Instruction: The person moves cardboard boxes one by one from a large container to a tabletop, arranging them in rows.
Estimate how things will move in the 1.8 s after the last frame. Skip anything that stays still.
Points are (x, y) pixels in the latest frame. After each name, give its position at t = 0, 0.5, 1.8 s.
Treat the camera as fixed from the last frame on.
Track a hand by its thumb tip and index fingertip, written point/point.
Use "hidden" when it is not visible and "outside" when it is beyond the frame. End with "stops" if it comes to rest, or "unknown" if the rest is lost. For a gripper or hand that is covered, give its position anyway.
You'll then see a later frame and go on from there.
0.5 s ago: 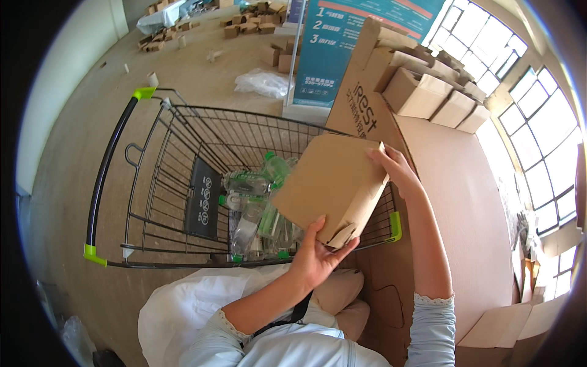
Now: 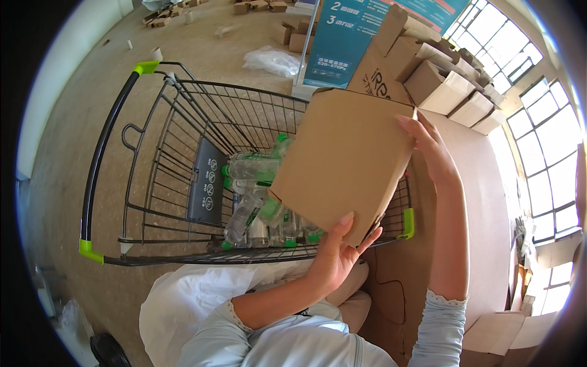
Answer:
brown cardboard box: (345, 163) (451, 224) (522, 271)
left hand: (345, 214)/(361, 204) (425, 270)/(426, 256) (504, 285)/(513, 249)
right hand: (406, 117)/(396, 110) (494, 258)/(493, 246) (429, 332)/(444, 326)

